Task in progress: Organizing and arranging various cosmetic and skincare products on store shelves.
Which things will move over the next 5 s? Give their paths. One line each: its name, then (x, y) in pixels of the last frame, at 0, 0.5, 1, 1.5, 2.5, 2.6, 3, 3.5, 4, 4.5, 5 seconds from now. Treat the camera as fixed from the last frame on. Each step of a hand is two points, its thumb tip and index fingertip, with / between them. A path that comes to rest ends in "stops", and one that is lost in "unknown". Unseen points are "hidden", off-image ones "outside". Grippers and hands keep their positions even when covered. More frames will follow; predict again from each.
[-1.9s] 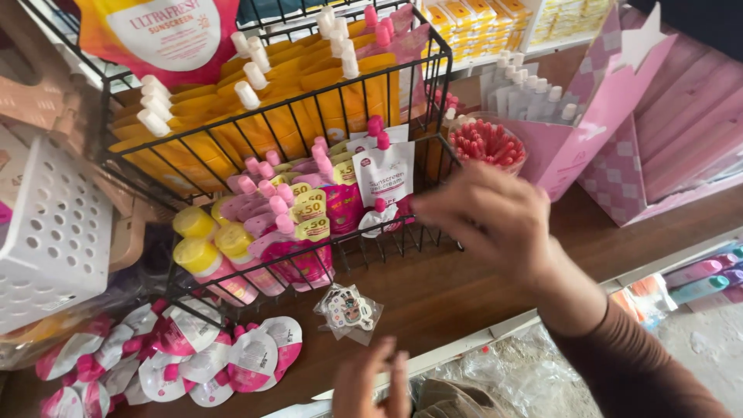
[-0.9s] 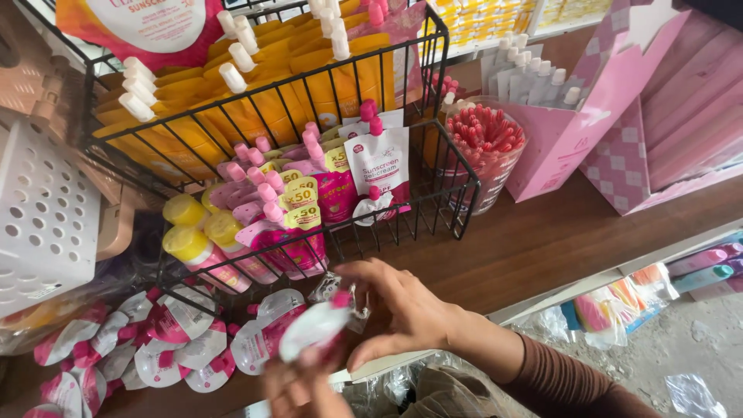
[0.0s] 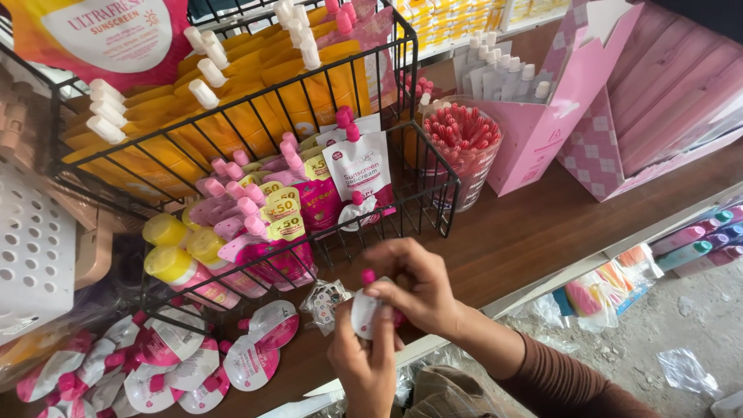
small round white and pink spout pouch: (374, 312) (365, 305) (335, 309) (355, 303) (349, 213) (350, 215) (353, 220) (356, 223) (355, 222) (361, 223) (365, 223)
left hand: (382, 308)/(377, 301) (336, 304)/(358, 311) (310, 310)/(341, 309) (341, 306)/(359, 306) (390, 294)/(388, 309) stops
right hand: (370, 288)/(371, 258) (378, 269)/(368, 281) (365, 319)/(338, 286) (375, 267)/(360, 273) (348, 195)/(345, 182) (349, 195)/(343, 187) (353, 202)/(346, 196) (356, 207)/(343, 199) (362, 208)/(343, 197) stops

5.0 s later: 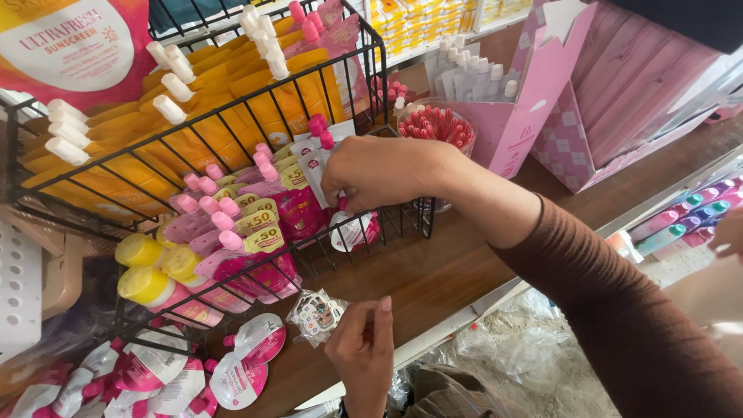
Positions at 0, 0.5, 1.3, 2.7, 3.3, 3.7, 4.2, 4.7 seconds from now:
small round white and pink spout pouch: (260, 338) (260, 338) (260, 338) (260, 338) (262, 339) (257, 358) (356, 340) (400, 304)
left hand: (385, 298)/(383, 311) (386, 299)/(383, 311) (387, 300)/(386, 313) (385, 302)/(385, 315) (282, 356)/(260, 335) (263, 370)/(255, 363) (359, 332)/(344, 317) (384, 317)/(384, 313)
right hand: (352, 214)/(333, 204) (353, 212)/(335, 202) (359, 211)/(338, 203) (359, 211)/(348, 203) (386, 239)/(406, 236) (332, 352)/(325, 328) (357, 317)/(363, 322) (419, 289)/(406, 268)

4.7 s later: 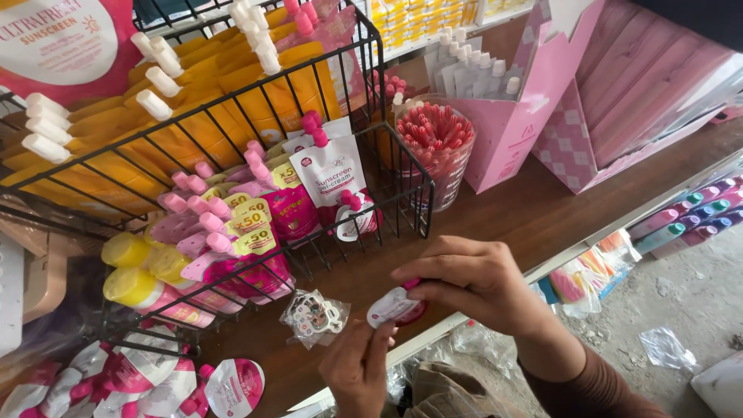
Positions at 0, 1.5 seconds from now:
small round white and pink spout pouch: (397, 307) (356, 231)
left hand: (380, 317)/(380, 312) (396, 310)/(393, 310)
right hand: (417, 291)/(403, 270) (354, 210)/(343, 206)

